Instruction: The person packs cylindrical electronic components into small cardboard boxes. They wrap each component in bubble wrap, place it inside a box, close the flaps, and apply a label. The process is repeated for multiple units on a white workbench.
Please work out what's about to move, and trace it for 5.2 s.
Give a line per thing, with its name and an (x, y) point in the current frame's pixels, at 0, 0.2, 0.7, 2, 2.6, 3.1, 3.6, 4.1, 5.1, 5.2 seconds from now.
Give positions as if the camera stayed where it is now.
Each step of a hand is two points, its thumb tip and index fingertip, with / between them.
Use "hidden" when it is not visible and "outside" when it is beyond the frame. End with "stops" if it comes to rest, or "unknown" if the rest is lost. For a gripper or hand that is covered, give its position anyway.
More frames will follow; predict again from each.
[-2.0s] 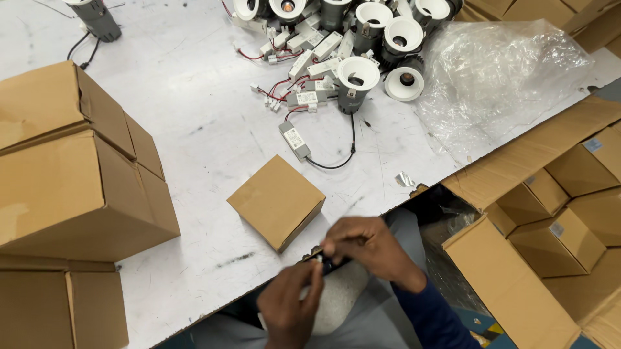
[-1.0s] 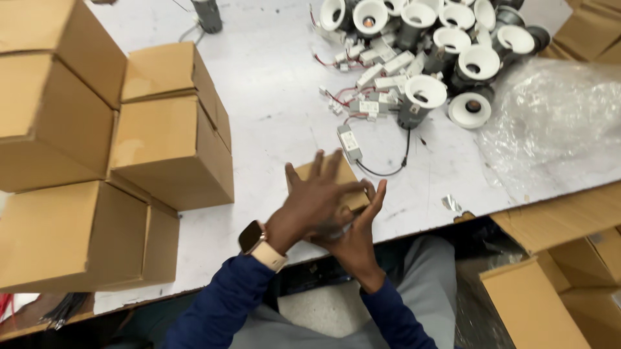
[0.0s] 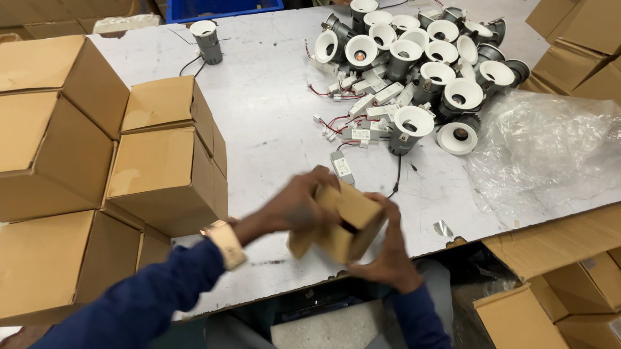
small brown cardboard box: (342, 223) (343, 222) (317, 214) (279, 211) (266, 208) (273, 207) (269, 188) stops
white-rimmed downlight with wired driver: (409, 129) (409, 129) (409, 129) (376, 155) (352, 171) stops
large clear plastic bag: (543, 150) (543, 150) (543, 150) (543, 150) (543, 150) (548, 158) (545, 159) (539, 194) (570, 214) (573, 211)
bundle of clear plastic pouches: (534, 139) (534, 139) (534, 139) (534, 139) (534, 139) (547, 139) (536, 146) (524, 172) (541, 187) (544, 185)
left hand: (337, 212)/(336, 189) (301, 184)/(300, 139) (320, 208)/(274, 168) (296, 246)/(268, 222) (288, 247)/(264, 229) (292, 247)/(269, 234) (286, 234)/(245, 216) (289, 233)/(277, 211) (423, 237)/(429, 231) (429, 248)/(437, 241)
right hand: (346, 264)/(382, 196) (342, 274)/(385, 207) (329, 222)/(348, 200) (364, 174)/(381, 145) (519, 186)/(544, 195) (515, 168)/(518, 150) (541, 186)/(533, 183) (543, 201)/(528, 189) (556, 277)/(571, 269) (557, 271)/(571, 265)

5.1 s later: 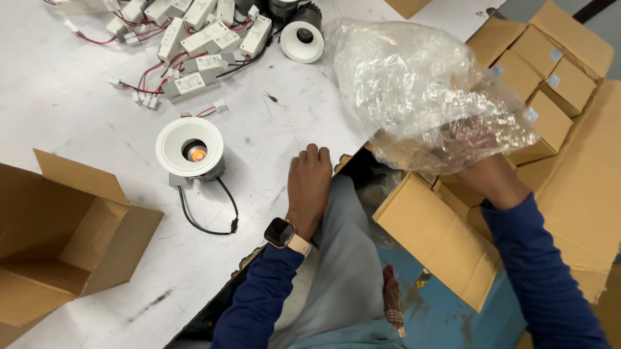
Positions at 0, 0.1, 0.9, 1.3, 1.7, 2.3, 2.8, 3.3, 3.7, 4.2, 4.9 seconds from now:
white-rimmed downlight with wired driver: (191, 150) (191, 150) (191, 150) (191, 150) (191, 150) (191, 150) (191, 150) (191, 150) (209, 149) (218, 158) (34, 275)
bundle of clear plastic pouches: (398, 73) (399, 71) (380, 89) stops
small clear plastic pouch: hidden hidden (562, 204) (342, 218) (278, 267) (270, 280) (290, 231) (230, 134) (234, 137) (228, 139) (69, 237)
left hand: (318, 169)/(322, 161) (328, 177)/(332, 167) (277, 247)/(278, 239) (275, 264)/(280, 254) (260, 265)/(243, 252) (230, 260)/(236, 235) (195, 219)/(218, 211) (179, 149)/(173, 144) (182, 149)/(184, 149) (219, 188)/(217, 187) (171, 301)/(153, 306)
right hand: (432, 152)/(441, 139) (431, 149)/(439, 138) (553, 222)/(583, 215) (360, 207)/(375, 162) (288, 247)/(281, 204) (287, 251)/(275, 248) (293, 184)/(276, 189) (211, 87)/(211, 88) (245, 115)/(243, 107) (241, 127)/(225, 123) (105, 194)/(50, 193)

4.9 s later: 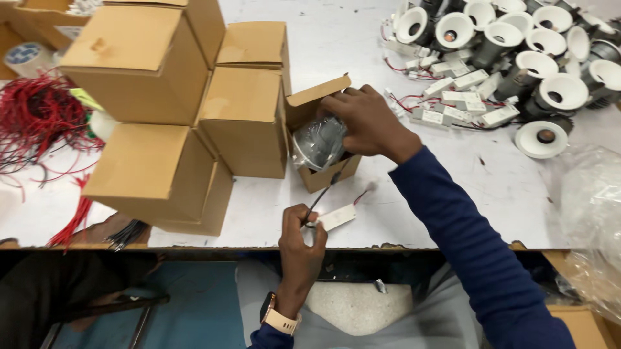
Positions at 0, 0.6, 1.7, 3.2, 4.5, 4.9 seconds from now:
small brown cardboard box: (323, 150) (323, 150) (326, 157) (326, 155) (348, 167) (348, 167)
white-rimmed downlight with wired driver: (319, 142) (319, 156) (336, 159) (354, 161) stops
small clear plastic pouch: (319, 142) (318, 156) (336, 161) (330, 158) (330, 158) hidden
left hand: (320, 224)/(312, 217) (301, 209)/(292, 194) (330, 168)/(323, 166) (301, 163)/(312, 129) (339, 167)/(318, 114) (341, 164)/(322, 118)
right hand: (344, 136)/(327, 116) (328, 166)/(324, 146) (341, 140)/(332, 134) (355, 154)/(344, 138) (364, 178)/(366, 164) (353, 194)/(350, 173)

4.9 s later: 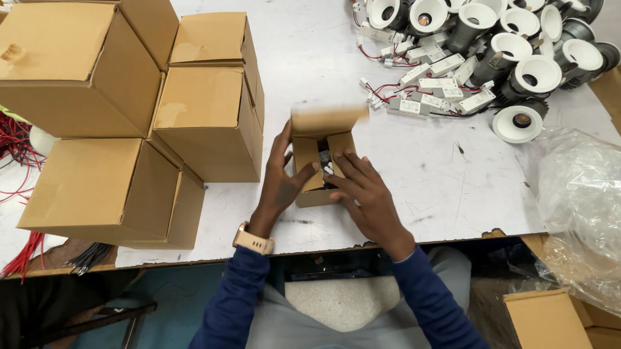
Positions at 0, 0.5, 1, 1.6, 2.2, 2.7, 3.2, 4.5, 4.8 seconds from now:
small brown cardboard box: (325, 168) (326, 164) (329, 155) (277, 210) (222, 187) (226, 189) (236, 142) (215, 124) (215, 124)
stack of brown cardboard boxes: (136, 116) (136, 116) (136, 116) (136, 116) (136, 116) (153, 106) (168, 73) (171, 52) (171, 52)
left hand: (318, 165)/(295, 117) (319, 193)/(314, 179) (326, 196)/(322, 175) (301, 253)/(293, 230) (277, 220)/(210, 208) (249, 225)/(132, 213) (236, 168)/(154, 164) (265, 197)/(254, 172) (288, 224)/(284, 202)
right hand: (332, 196)/(327, 174) (356, 179)/(361, 169) (351, 193)/(358, 174) (317, 215)/(316, 206) (288, 211)/(282, 198) (237, 236)/(249, 172) (241, 193)/(255, 120) (288, 225)/(285, 189) (507, 288)/(504, 269)

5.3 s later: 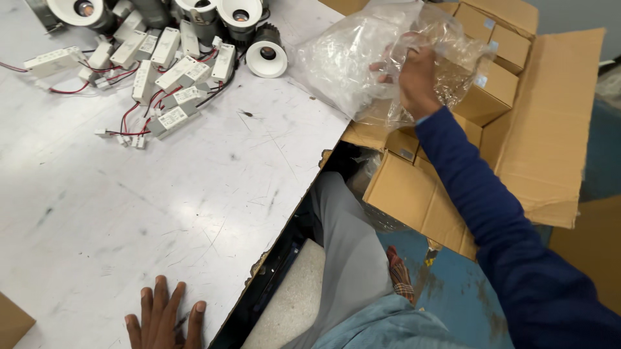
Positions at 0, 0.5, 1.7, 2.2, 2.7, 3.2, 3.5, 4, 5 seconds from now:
white-rimmed downlight with wired driver: (266, 57) (266, 57) (266, 57) (266, 57) (266, 57) (266, 57) (266, 57) (266, 57) (259, 45)
large clear plastic bag: (383, 63) (363, 49) (293, 98) (218, 150) (139, 169) (142, 180) (134, 178) (112, 165) outside
bundle of clear plastic pouches: (354, 66) (342, 49) (328, 101) outside (164, 15) (158, 163) (119, 197) (95, 176) outside
left hand: (200, 306)/(178, 294) (234, 267)/(218, 245) (300, 127)/(282, 104) (218, 186)/(193, 167) (133, 203)/(87, 206) (170, 218)/(61, 207) (238, 203)/(177, 172) (139, 172)/(103, 155) (278, 79)/(261, 28)
right hand: (397, 54)/(409, 33) (361, 39)/(366, 28) (332, 87)/(333, 87) outside outside (159, 161)/(139, 153) (149, 142)/(119, 148) (153, 141)/(154, 140) (468, 136)/(468, 115)

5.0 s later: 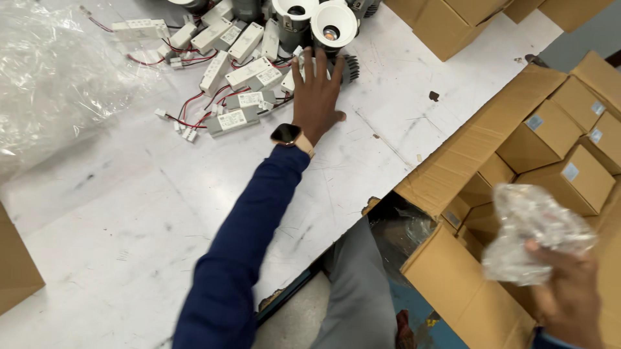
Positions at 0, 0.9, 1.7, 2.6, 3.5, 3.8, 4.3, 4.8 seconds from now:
white-rimmed downlight with wired driver: (330, 70) (167, 275) (187, 261) (187, 261) (187, 261) (187, 261) (182, 244) (215, 183)
small clear plastic pouch: (534, 233) (307, 221) outside outside (221, 238) (207, 261) (213, 249) (241, 199)
left hand: (337, 107)/(338, 55) (250, 333)/(222, 255) outside/(173, 323) outside (163, 211)/(169, 219) (161, 277)/(152, 263) (216, 280)/(182, 271) (216, 190)/(212, 198)
right hand: (533, 246)/(540, 220) (308, 236)/(315, 192) (261, 320)/(240, 314) outside/(253, 315) (235, 198)/(238, 197) (223, 226)/(214, 200) (218, 229)/(219, 221) (244, 169)/(239, 172)

